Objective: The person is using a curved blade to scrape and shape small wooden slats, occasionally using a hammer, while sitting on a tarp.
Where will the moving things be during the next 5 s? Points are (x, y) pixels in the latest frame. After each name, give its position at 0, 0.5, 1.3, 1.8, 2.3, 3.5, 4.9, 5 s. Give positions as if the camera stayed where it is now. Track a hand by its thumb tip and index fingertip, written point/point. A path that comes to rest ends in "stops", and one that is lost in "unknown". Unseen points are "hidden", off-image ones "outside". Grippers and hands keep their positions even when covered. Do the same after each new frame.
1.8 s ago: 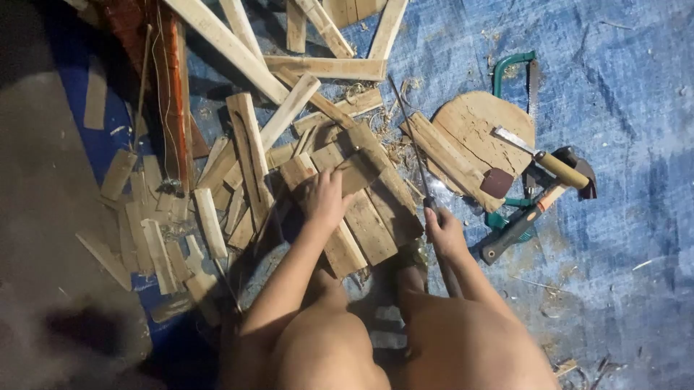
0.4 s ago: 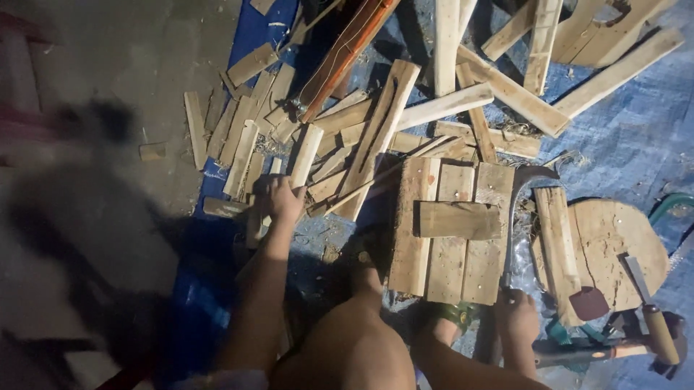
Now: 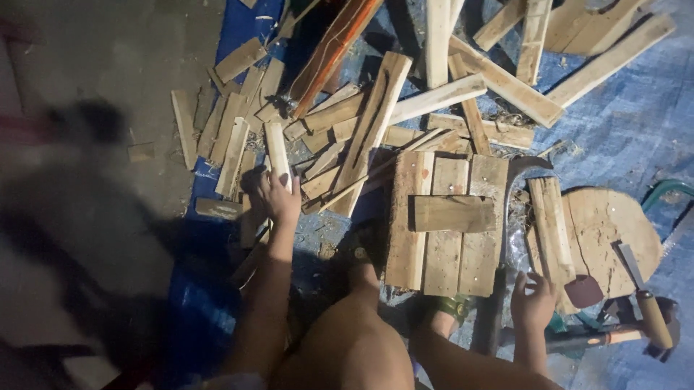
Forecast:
dark red sandpaper piece: (583, 291) (566, 274) (580, 292) (561, 281) (579, 288) (565, 274) (560, 254) (558, 253)
long wooden slat with dark streak: (371, 132) (371, 132) (371, 132) (371, 132) (371, 132) (360, 123) (450, 208) (448, 207)
short pale wooden slat: (278, 154) (299, 147) stops
left hand: (297, 177)/(276, 170) (322, 186)/(313, 168) (306, 178)/(303, 172) (305, 177)/(300, 163) (320, 179)/(319, 173) (323, 170)/(308, 152) (394, 218)/(401, 196) (395, 221)/(402, 199)
right hand: (522, 275)/(529, 276) (562, 270)/(589, 267) (565, 292)/(604, 298) (558, 285)/(581, 277) (573, 285)/(609, 281) (565, 280)/(570, 283) (566, 267)/(574, 260) (567, 267)/(574, 260)

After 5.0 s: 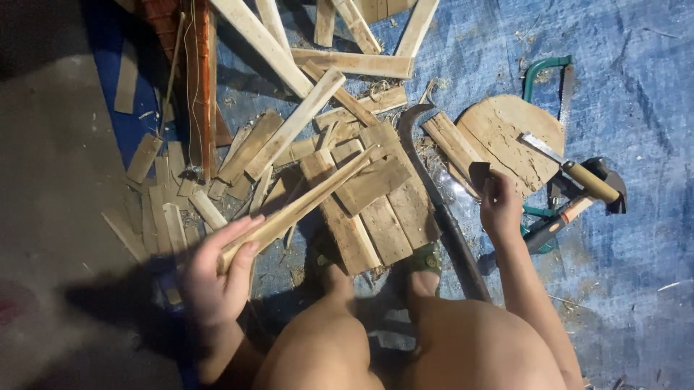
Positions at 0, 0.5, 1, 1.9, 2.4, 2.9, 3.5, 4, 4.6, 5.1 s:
dark red sandpaper piece: (479, 174) (447, 177) (333, 164) (351, 154) (360, 142) (373, 153) (351, 176) (341, 188) (405, 152) (339, 173)
long wooden slat with dark streak: (304, 203) (309, 200) (305, 190) (304, 190) (298, 192) (299, 197) (278, 189) (284, 197) (296, 186) (301, 192)
left hand: (255, 241)/(251, 220) (269, 215)/(260, 207) (274, 196)/(257, 209) (265, 205)/(258, 219) (256, 204)/(248, 220) (271, 213)/(259, 224) (232, 202)/(217, 186) (242, 203)/(229, 192) (246, 221)/(217, 186) (269, 216)/(253, 193)
right hand: (489, 182)/(493, 173) (457, 178)/(461, 162) (337, 182)/(319, 158) (354, 167)/(349, 152) (361, 150)/(354, 135) (371, 149)/(368, 141) (354, 188)/(347, 174) (353, 203)/(348, 195) (413, 160)/(415, 152) (343, 182)/(328, 164)

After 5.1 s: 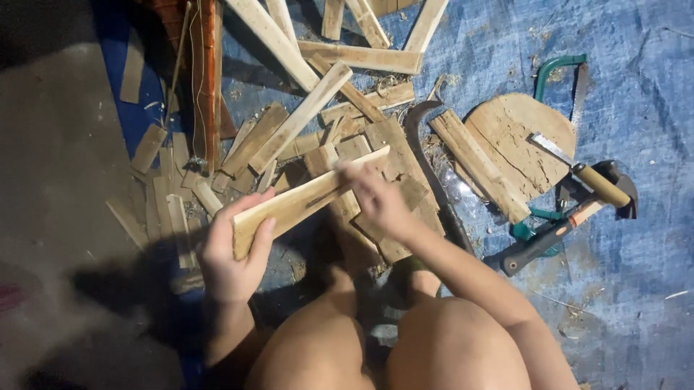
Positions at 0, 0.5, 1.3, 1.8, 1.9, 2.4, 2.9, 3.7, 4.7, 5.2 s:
dark red sandpaper piece: (345, 173) (322, 167) (392, 147) (373, 171) (367, 177) (358, 182) (364, 181) (365, 184) (417, 145) (456, 166)
long wooden slat with dark streak: (309, 198) (306, 201) (305, 199) (226, 157) (233, 147) (296, 120) (308, 125) stops
short narrow wooden slat: (180, 231) (180, 231) (180, 231) (180, 231) (180, 231) (180, 231) (180, 231) (180, 231) (177, 213) (260, 172)
short pale wooden slat: (208, 198) (208, 198) (208, 198) (208, 198) (208, 198) (208, 198) (213, 210) (221, 210) stops
left hand: (274, 218)/(258, 194) (279, 220)/(268, 206) (263, 218)/(256, 207) (159, 201)/(134, 194) (160, 191)/(142, 186) (250, 175)/(250, 178) (229, 225)/(234, 235) (217, 259)/(184, 259) (168, 235)/(171, 237) (224, 211)/(223, 210)
right hand: (348, 183)/(334, 164) (335, 185)/(325, 167) (400, 156)/(401, 148) (394, 180)/(392, 169) (390, 185)/(387, 169) (387, 182)/(385, 169) (392, 180)/(392, 169) (397, 181)/(393, 169) (442, 149)/(443, 141) (472, 166)/(476, 160)

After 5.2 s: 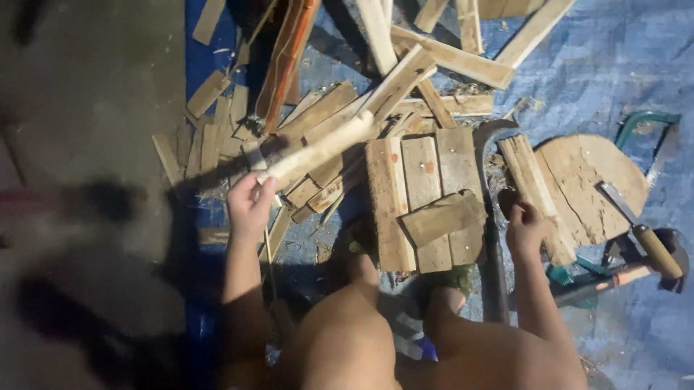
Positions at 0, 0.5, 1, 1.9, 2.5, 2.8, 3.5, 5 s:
curved billhook blade with long handle: (493, 233) (493, 233) (493, 233) (521, 234) (426, 232) (431, 227) (428, 229) (495, 217)
dark red sandpaper piece: (510, 203) (520, 238) (516, 224) (508, 199) stops
short narrow wooden slat: (317, 151) (362, 189) (394, 189) (378, 182) (377, 187) (377, 189) (374, 189) (437, 170)
left hand: (276, 179)/(273, 178) (356, 195)/(341, 194) (391, 191)/(380, 186) (366, 187)/(357, 186) (366, 199)/(355, 203) (365, 200)/(354, 204) (358, 202)/(346, 204) (437, 181)/(428, 175)
right hand: (519, 206)/(524, 201) (509, 232)/(515, 233) (496, 254)/(504, 253) (492, 239)/(493, 243) (424, 242)/(415, 250) (427, 236)/(419, 248) (426, 237)/(421, 245) (474, 221)/(457, 238)

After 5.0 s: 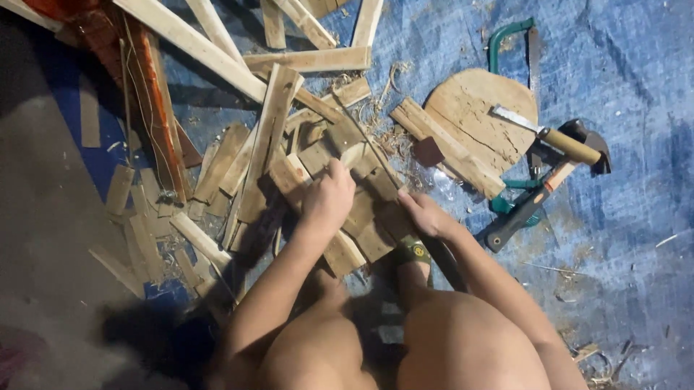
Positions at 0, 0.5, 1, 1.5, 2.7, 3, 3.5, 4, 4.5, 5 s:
curved billhook blade with long handle: (397, 188) (397, 200) (402, 191) (396, 197) (394, 206) (386, 206) (395, 201) (401, 205) (414, 202) (407, 207)
short narrow wooden slat: (345, 163) (348, 156) (346, 158) (335, 164) (333, 175) (337, 169) (336, 170) (344, 174) (321, 188) (339, 191)
left hand: (347, 174)/(336, 172) (344, 174)/(333, 172) (341, 174)/(331, 176) (325, 179)/(320, 184) (330, 189)/(320, 189) (325, 190)/(317, 192) (327, 193)/(318, 195) (324, 185)/(320, 188) (305, 148)/(306, 145) (342, 184)/(323, 182)
right hand: (402, 191)/(401, 211) (400, 201)/(399, 225) (407, 193)/(405, 214) (401, 201)/(399, 216) (397, 207)/(402, 221) (392, 208)/(393, 224) (397, 205)/(402, 216) (402, 208)/(404, 223) (414, 207)/(413, 224) (410, 210)/(411, 229)

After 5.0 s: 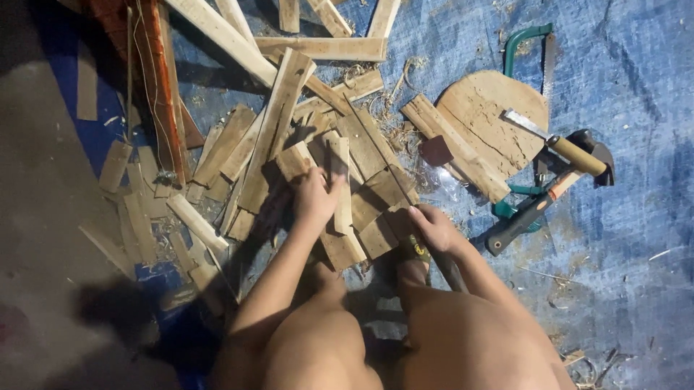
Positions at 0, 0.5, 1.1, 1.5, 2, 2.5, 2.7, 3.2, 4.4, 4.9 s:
curved billhook blade with long handle: (409, 204) (411, 211) (400, 226) (399, 227) (394, 211) (393, 225) (393, 216) (391, 230) (392, 215) (394, 206)
short narrow wooden slat: (340, 184) (342, 195) (343, 218) (343, 215) (335, 217) (339, 215) (334, 211) stops
left hand: (344, 178)/(324, 174) (351, 205)/(348, 190) (370, 240)/(344, 195) (365, 230)/(346, 222) (342, 206)/(344, 214) (358, 222)/(348, 221) (348, 204)/(346, 222) (353, 218)/(345, 209) (346, 209)/(340, 206) (348, 202)/(340, 199)
right hand: (411, 207)/(411, 226) (409, 216)/(417, 231) (406, 237)/(414, 230) (404, 235)/(415, 225) (395, 223)/(414, 211) (398, 237)/(405, 226) (393, 228)/(408, 217) (395, 236)/(395, 232) (393, 227)/(407, 216) (394, 216)/(409, 206)

